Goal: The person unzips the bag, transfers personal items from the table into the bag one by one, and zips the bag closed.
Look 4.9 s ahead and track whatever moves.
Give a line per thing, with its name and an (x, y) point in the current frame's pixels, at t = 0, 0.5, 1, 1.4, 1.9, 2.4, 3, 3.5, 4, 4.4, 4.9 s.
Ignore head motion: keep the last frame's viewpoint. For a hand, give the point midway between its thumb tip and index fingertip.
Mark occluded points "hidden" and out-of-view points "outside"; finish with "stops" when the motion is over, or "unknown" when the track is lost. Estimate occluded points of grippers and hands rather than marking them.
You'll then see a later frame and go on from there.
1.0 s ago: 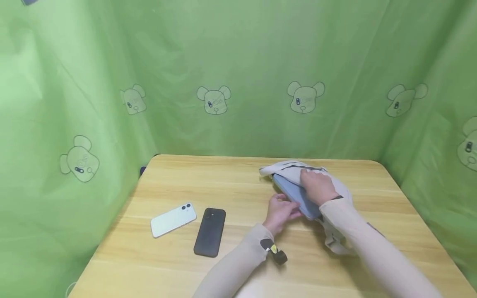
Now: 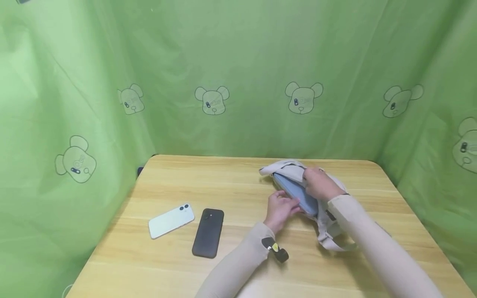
right hand: (318, 184) (322, 187) (326, 191) (325, 195) (317, 185) (335, 187) (338, 185) (329, 181) (330, 186) (321, 189) (319, 187)

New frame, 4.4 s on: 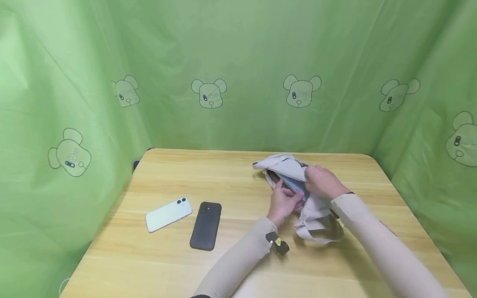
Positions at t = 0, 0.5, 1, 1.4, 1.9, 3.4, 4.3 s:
left hand: (303, 186) (297, 183) (294, 183) (297, 185) (296, 182) (184, 195) (180, 217)

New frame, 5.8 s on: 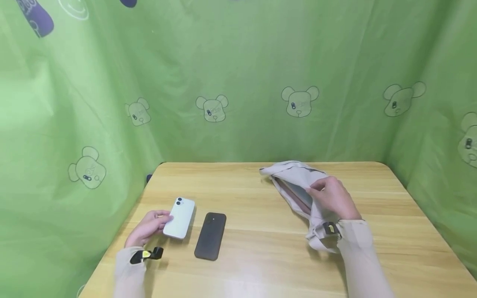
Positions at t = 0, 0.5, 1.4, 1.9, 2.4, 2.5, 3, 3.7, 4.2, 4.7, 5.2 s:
white smartphone: (179, 218) (193, 198) (229, 177) (252, 183) (268, 192) (271, 193) (282, 194) (289, 191) stops
left hand: (185, 215) (199, 198) (233, 178) (256, 184) (272, 191) (274, 191) (284, 192) (292, 190) (297, 192) (299, 194) (297, 190)

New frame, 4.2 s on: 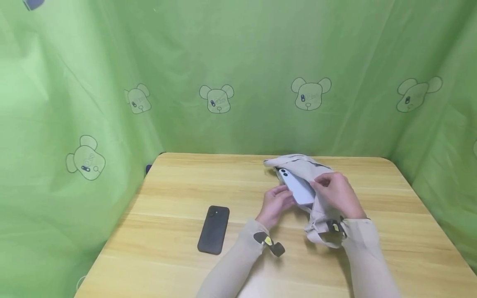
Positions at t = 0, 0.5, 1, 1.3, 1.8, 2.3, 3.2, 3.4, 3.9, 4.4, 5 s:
left hand: (303, 189) (305, 190) (303, 186) (303, 184) (302, 183) (303, 182) (300, 178) stops

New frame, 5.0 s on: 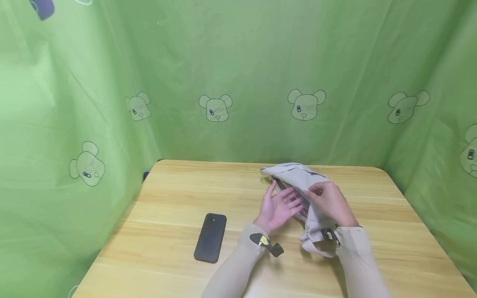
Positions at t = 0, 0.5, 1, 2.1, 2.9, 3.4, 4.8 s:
left hand: (296, 184) (295, 184) (296, 182) (285, 195) (233, 207) (223, 223) (221, 233)

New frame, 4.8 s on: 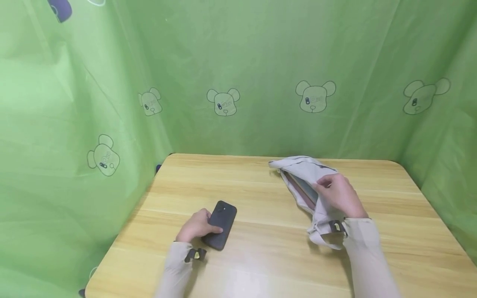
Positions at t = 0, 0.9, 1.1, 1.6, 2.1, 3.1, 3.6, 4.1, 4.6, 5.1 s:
black smartphone: (221, 225) (221, 222) (222, 220) (227, 206) (239, 189) (270, 178) (280, 185) (289, 191) (296, 188) (301, 188)
left hand: (229, 225) (226, 219) (226, 216) (231, 203) (243, 188) (274, 179) (284, 185) (292, 190) (299, 188) (307, 187)

